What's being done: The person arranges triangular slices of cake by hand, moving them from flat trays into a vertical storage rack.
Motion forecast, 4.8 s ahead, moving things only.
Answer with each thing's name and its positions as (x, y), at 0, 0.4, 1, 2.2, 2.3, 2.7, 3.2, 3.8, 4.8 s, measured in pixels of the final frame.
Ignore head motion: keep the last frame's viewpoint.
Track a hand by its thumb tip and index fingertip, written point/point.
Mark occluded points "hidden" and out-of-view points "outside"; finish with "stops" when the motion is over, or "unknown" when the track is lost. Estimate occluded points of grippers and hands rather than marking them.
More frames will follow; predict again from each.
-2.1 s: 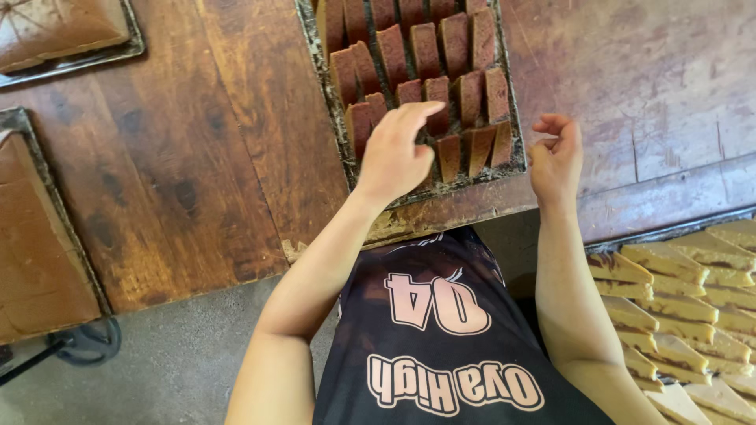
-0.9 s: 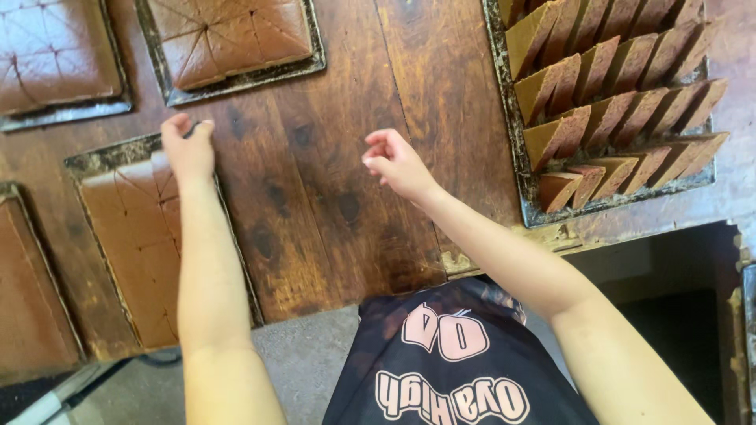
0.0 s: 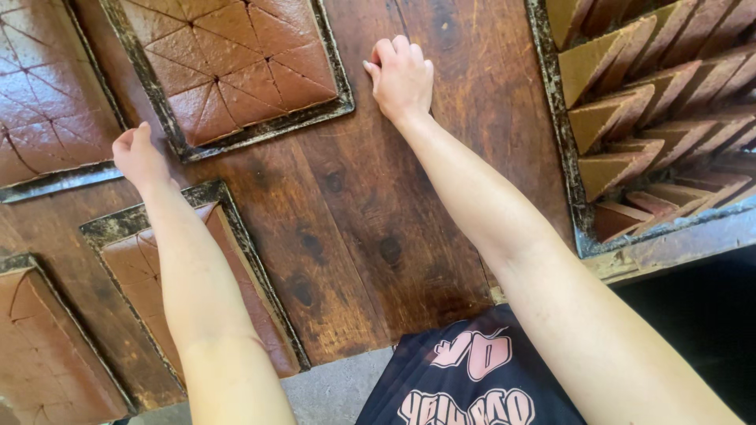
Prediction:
dark metal baking tray of cake: (224, 53) (224, 53) (224, 53) (296, 43) (319, 52) (385, 88) (437, 156) (447, 165) (447, 165)
triangular brown cake slice: hidden hidden hidden hidden hidden hidden (358, 95) (358, 95) (324, 95)
left hand: (143, 125)/(138, 129) (139, 133)/(130, 136) (139, 108)/(138, 120) (214, 96)/(212, 119) (236, 106)/(234, 128) (313, 182)/(311, 184) (369, 248)/(363, 246) (340, 109)/(333, 91) (325, 105)/(327, 103)
right hand: (367, 65)/(378, 62) (345, 209)/(346, 204) (355, 100)/(363, 68) (421, 102)/(428, 75) (446, 116)/(456, 90) (516, 175)/(527, 151) (561, 258)/(573, 231) (358, 106)/(343, 91) (367, 69)/(369, 33)

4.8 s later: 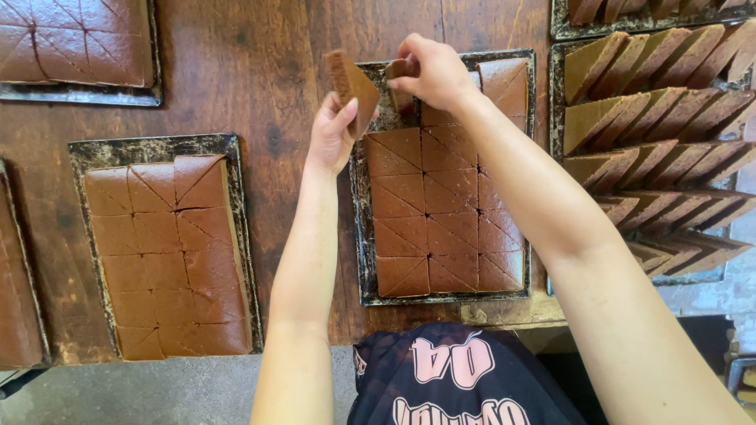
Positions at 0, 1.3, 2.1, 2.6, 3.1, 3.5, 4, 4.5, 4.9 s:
triangular brown cake slice: (353, 92) (377, 89) (377, 89) (377, 89) (377, 89) (377, 89) (377, 89) (377, 89) hidden
triangular brown cake slice: (385, 161) (389, 158) (359, 144) (381, 130) stops
triangular brown cake slice: (404, 144) (384, 134) (407, 129) (400, 121) stops
triangular brown cake slice: (389, 204) (389, 204) (389, 204) (389, 204) (400, 198) (383, 193) (373, 185) (384, 170) (379, 170)
triangular brown cake slice: (408, 189) (408, 189) (408, 189) (408, 189) (395, 177) (415, 163) (407, 172) (402, 164) (402, 164)
triangular brown cake slice: (410, 229) (410, 229) (410, 229) (410, 229) (410, 229) (410, 229) (410, 229) (409, 221) (418, 212)
left hand: (351, 101)/(351, 102) (375, 153)/(367, 140) (348, 158)/(341, 154) (388, 150)/(379, 120) (390, 196)/(386, 178) (384, 192)/(371, 176) (373, 196)/(367, 188) (387, 185)/(382, 157) (383, 200)/(379, 187)
right hand: (394, 85)/(405, 56) (383, 148)/(394, 126) (411, 137)/(405, 112) (399, 167)/(403, 158) (393, 191)/(394, 159) (421, 171)/(414, 143) (408, 176)/(401, 147) (387, 225)/(399, 201) (412, 214)/(407, 201)

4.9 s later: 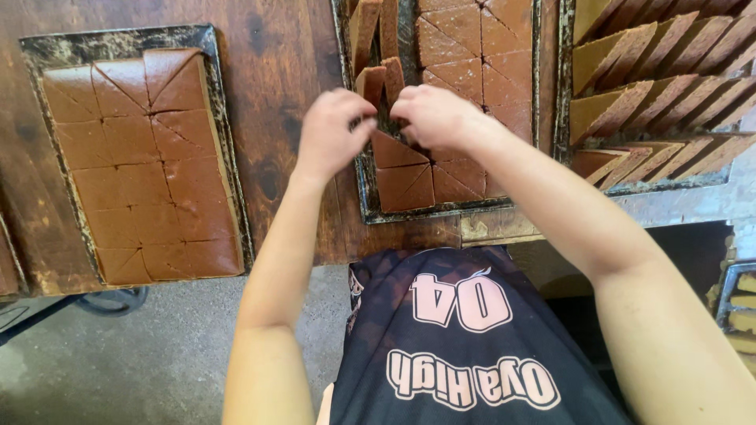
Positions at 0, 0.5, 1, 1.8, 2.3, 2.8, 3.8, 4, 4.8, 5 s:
triangular brown cake slice: (392, 152) (393, 159) (363, 140) (376, 135) stops
triangular brown cake slice: (395, 182) (395, 182) (395, 182) (404, 181) (451, 160) (416, 181) (408, 180) (410, 167) stops
triangular brown cake slice: (417, 196) (417, 196) (417, 196) (417, 196) (410, 193) (389, 195) (392, 183) (391, 168) stops
left hand: (371, 121)/(366, 104) (382, 175)/(383, 147) (382, 147)/(355, 129) (380, 145)/(364, 128) (406, 214)/(390, 196) (386, 212)/(390, 187) (390, 193)/(395, 161) (381, 160)/(373, 125) outside outside
right hand: (403, 138)/(397, 123) (416, 131)/(407, 105) (399, 180)/(402, 157) (415, 192)/(415, 171) (460, 171)/(467, 146) (408, 180)/(412, 169) (413, 189)/(414, 160) (446, 73)/(461, 62) outside outside

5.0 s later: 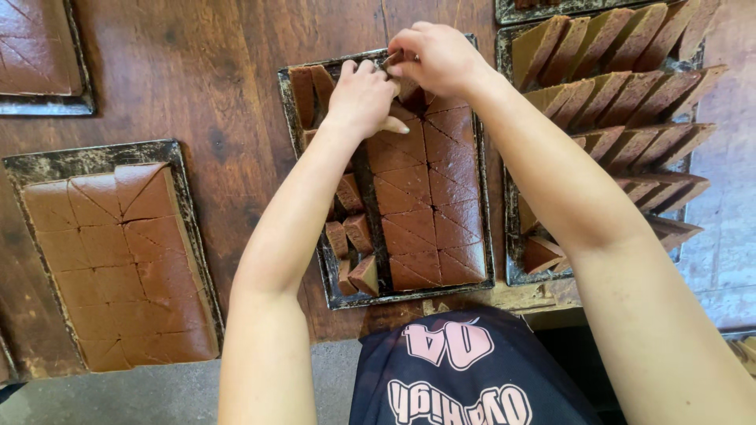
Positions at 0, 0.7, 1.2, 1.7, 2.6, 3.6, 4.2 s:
triangular brown cake slice: (399, 111) (349, 66) (369, 80) stops
triangular brown cake slice: (387, 156) (387, 156) (387, 156) (401, 151) (378, 126) stops
triangular brown cake slice: (410, 139) (410, 139) (388, 126) (411, 114) (406, 119) stops
triangular brown cake slice: (395, 199) (395, 199) (395, 199) (395, 199) (395, 199) (406, 181) (387, 161)
triangular brown cake slice: (412, 181) (412, 181) (412, 181) (412, 181) (402, 176) (414, 150) (408, 164)
left hand: (403, 131)/(388, 91) (357, 64)/(345, 30) (369, 89)/(365, 52) (402, 179)/(393, 153) (367, 129)/(375, 109) (389, 210)/(389, 182) (396, 180)/(384, 152)
right hand: (395, 72)/(397, 50) (389, 81)/(401, 74) (386, 150)/(388, 117) (416, 123)/(407, 97) (382, 185)/(394, 165) (432, 156)/(420, 139) (422, 180)/(422, 169)

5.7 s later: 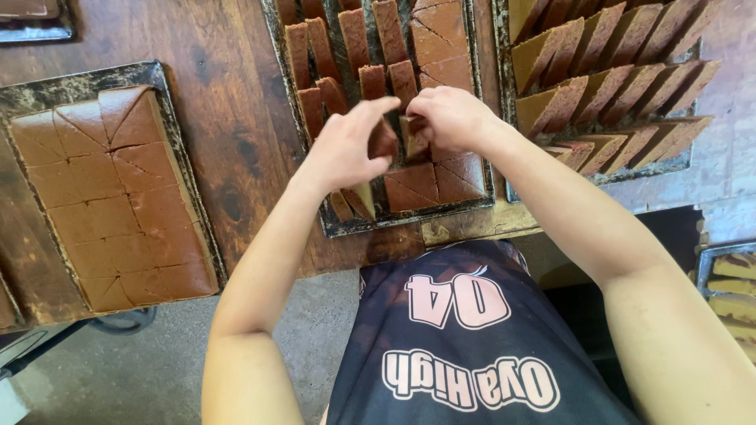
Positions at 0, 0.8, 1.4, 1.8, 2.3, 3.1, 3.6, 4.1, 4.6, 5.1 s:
triangular brown cake slice: (403, 198) (403, 198) (403, 198) (409, 204) (392, 181) (390, 197) stops
left hand: (389, 163)/(399, 114) (380, 143)/(378, 110) (381, 168)/(371, 161) (399, 192)/(399, 193) (404, 191)/(396, 165) (399, 181)/(404, 146) outside outside outside outside
right hand: (427, 135)/(415, 115) (398, 200)/(398, 169) (411, 187)/(402, 172) (434, 180)/(421, 159) (428, 187)/(414, 165) (453, 146)/(439, 134) outside outside outside outside

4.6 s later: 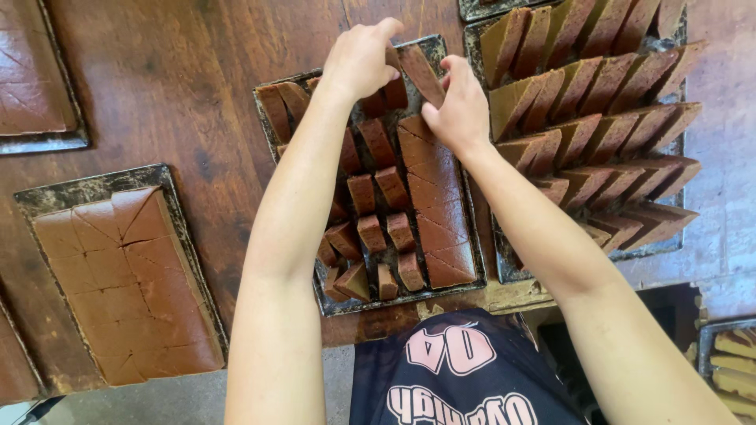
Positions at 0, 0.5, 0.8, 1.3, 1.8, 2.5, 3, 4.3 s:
triangular brown cake slice: (419, 125) (419, 125) (419, 125) (421, 133) (471, 123) (499, 145) (467, 145) (437, 121)
triangular brown cake slice: (413, 146) (413, 146) (413, 146) (413, 146) (432, 154) (430, 135) hidden (410, 122)
triangular brown cake slice: (441, 170) (441, 170) (441, 170) (441, 170) (441, 170) (441, 170) (441, 170) (469, 204)
left hand: (394, 73)/(398, 26) (394, 75)/(397, 37) (393, 81)/(393, 36) (378, 140)/(367, 116) (430, 182)/(425, 148) (444, 130)/(428, 103) (456, 170)/(471, 85) (443, 197)/(441, 172)
right hand: (429, 99)/(446, 70) (419, 87)/(432, 65) (419, 92)/(438, 66) (422, 132)/(437, 114) (480, 126)/(495, 120) (519, 154)/(546, 141) (502, 129)/(486, 121) (490, 214)/(496, 206)

